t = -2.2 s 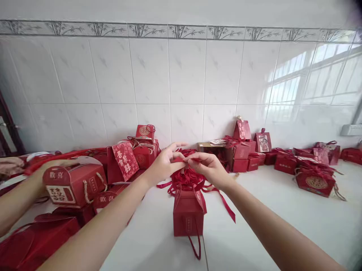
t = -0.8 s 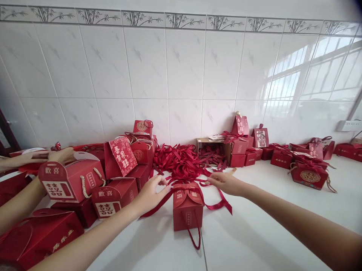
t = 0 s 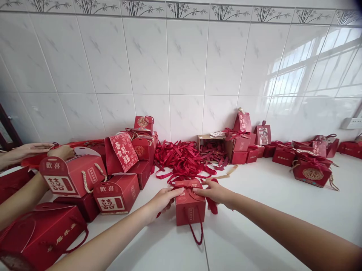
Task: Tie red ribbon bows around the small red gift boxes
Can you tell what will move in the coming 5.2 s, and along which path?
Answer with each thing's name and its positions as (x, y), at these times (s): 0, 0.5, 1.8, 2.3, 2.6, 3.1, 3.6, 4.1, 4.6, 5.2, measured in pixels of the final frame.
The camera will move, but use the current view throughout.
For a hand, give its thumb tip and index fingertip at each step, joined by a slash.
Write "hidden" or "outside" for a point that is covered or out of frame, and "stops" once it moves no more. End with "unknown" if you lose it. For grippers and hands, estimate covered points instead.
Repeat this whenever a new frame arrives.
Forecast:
small red gift box with cord handle: (189, 204) (185, 213) (195, 223) (197, 228) (197, 228) (196, 228) (193, 226) (244, 206) (280, 160) (280, 160)
red satin ribbon: (188, 188) (184, 192) (193, 198) (194, 200) (191, 202) (193, 204) (192, 203) (238, 176) (282, 149) (282, 149)
left hand: (184, 188)/(179, 196) (173, 190)/(160, 195) (185, 202)/(195, 191) (193, 204)/(197, 208) (184, 202)/(182, 208) (184, 199)/(178, 204) (178, 198)/(173, 206) (183, 196)/(181, 193) (183, 201)/(182, 197) (142, 173)/(132, 159)
right hand: (193, 188)/(198, 187) (201, 196)/(212, 192) (193, 206)/(197, 208) (200, 207)/(202, 205) (208, 204)/(212, 203) (212, 209)/(220, 207) (209, 212)/(206, 203) (241, 205)/(225, 180) (231, 221)/(216, 205) (231, 227)/(215, 207)

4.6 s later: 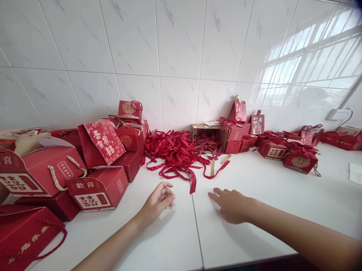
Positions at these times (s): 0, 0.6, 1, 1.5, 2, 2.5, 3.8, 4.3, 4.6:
red floral tapered gift box: (102, 143) (102, 143) (104, 143) (179, 177) (171, 177) (172, 179) (173, 171) stops
dark red leather strap: hidden hidden hidden hidden hidden (215, 154) (190, 112) (190, 121) (189, 127)
left hand: (175, 195)/(173, 190) (126, 167)/(110, 152) (97, 134)/(70, 122) (172, 164)/(169, 153) (163, 164)/(161, 164) (164, 166)/(159, 159) (201, 140)/(195, 139) (183, 144)/(179, 123) (187, 137)/(192, 144)
right hand: (224, 212)/(209, 197) (224, 217)/(207, 198) (224, 216)/(207, 198) (227, 215)/(208, 195) (217, 178)/(217, 178) (215, 157)/(214, 152) (198, 142)/(197, 119) (196, 137)/(193, 132) (198, 136)/(192, 140)

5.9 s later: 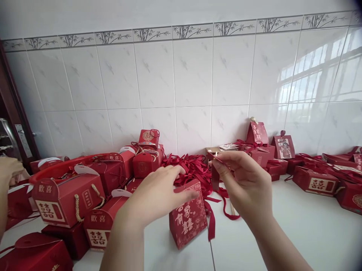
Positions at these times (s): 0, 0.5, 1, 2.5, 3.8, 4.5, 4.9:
red floral tapered gift box: (188, 215) (187, 200) (198, 175) (205, 173) (216, 201) (213, 183) (215, 182)
dark red leather strap: (215, 173) (219, 171) (208, 166) (216, 161) (188, 155) (201, 176) (202, 167)
left hand: (195, 190)/(187, 180) (181, 185)/(189, 169) (187, 146)/(187, 145) (227, 177)/(201, 159) (180, 149)/(175, 138) (201, 174)/(211, 170) (203, 163)/(211, 158)
right hand: (217, 166)/(217, 162) (218, 163)/(219, 162) (210, 168)/(209, 167) (219, 165)/(221, 164) (212, 173)/(220, 177) (222, 175)/(217, 181) (224, 175)/(219, 182)

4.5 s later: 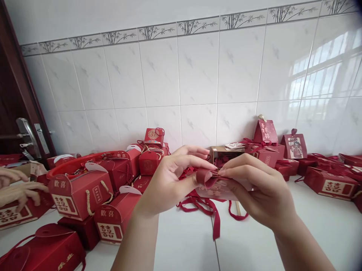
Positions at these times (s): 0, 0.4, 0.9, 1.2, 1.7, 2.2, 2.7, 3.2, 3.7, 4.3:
red floral tapered gift box: (218, 186) (216, 185) (218, 189) (220, 201) (224, 192) (219, 184) (213, 176) (204, 185) (224, 221) (329, 132)
dark red leather strap: (206, 177) (207, 168) (208, 177) (210, 174) (217, 164) (211, 169) (209, 173) (203, 163) (200, 158) outside
left hand: (206, 174)/(216, 171) (208, 164)/(216, 158) (213, 175)/(222, 172) (210, 174)/(220, 164) (216, 172)/(223, 159) (220, 182)/(220, 164) (201, 172)/(211, 162) (207, 169)/(199, 157) (208, 163)/(205, 170) (205, 160)/(193, 144)
right hand: (227, 176)/(222, 182) (230, 176)/(224, 183) (227, 174)/(230, 176) (224, 173)/(225, 173) (233, 173)/(234, 175) (235, 172)/(229, 178) (225, 171)/(216, 166) (215, 172)/(212, 164) (221, 187)/(218, 187) (324, 143)/outside

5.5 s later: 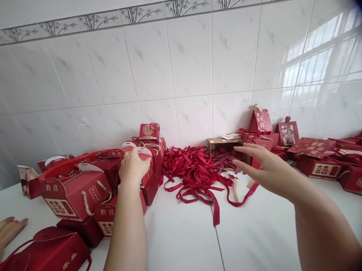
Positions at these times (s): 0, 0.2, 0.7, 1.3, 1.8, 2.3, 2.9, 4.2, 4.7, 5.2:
red gift box with white-lined flaps: (139, 166) (137, 166) (170, 183) (209, 190) (209, 165) (208, 165) (226, 158) hidden hidden (183, 144)
red satin ribbon: (215, 205) (215, 205) (215, 205) (215, 205) (215, 205) (215, 205) (215, 205) (215, 205) (222, 210) (231, 161)
left hand: (150, 158)/(144, 152) (142, 156)/(137, 152) (153, 153)/(145, 144) (172, 153)/(158, 148) (200, 145)/(197, 133) (203, 147)/(196, 134) (211, 173)/(192, 126) unknown
right hand: (234, 159)/(233, 148) (232, 162)/(231, 150) (210, 183)/(214, 144) (232, 232)/(206, 165) (204, 193)/(203, 147) (204, 194)/(201, 166) (220, 190)/(217, 158) (221, 207)/(212, 200) (216, 224)/(220, 210) (245, 142)/(245, 142)

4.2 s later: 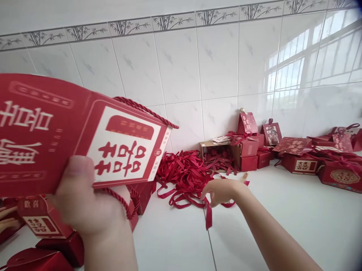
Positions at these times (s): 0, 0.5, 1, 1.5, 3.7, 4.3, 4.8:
red gift box with white-lined flaps: hidden hidden (169, 150) (185, 150) (207, 166) (227, 177) (226, 176)
red satin ribbon: (208, 211) (213, 213) (212, 163) (233, 212) (258, 214) (283, 214) (281, 211)
right hand: (212, 209)/(203, 203) (209, 227)/(212, 213) (225, 146)/(227, 145) (224, 152)/(229, 151) (280, 145)/(279, 115) (240, 147)/(231, 131) (231, 152)/(224, 138)

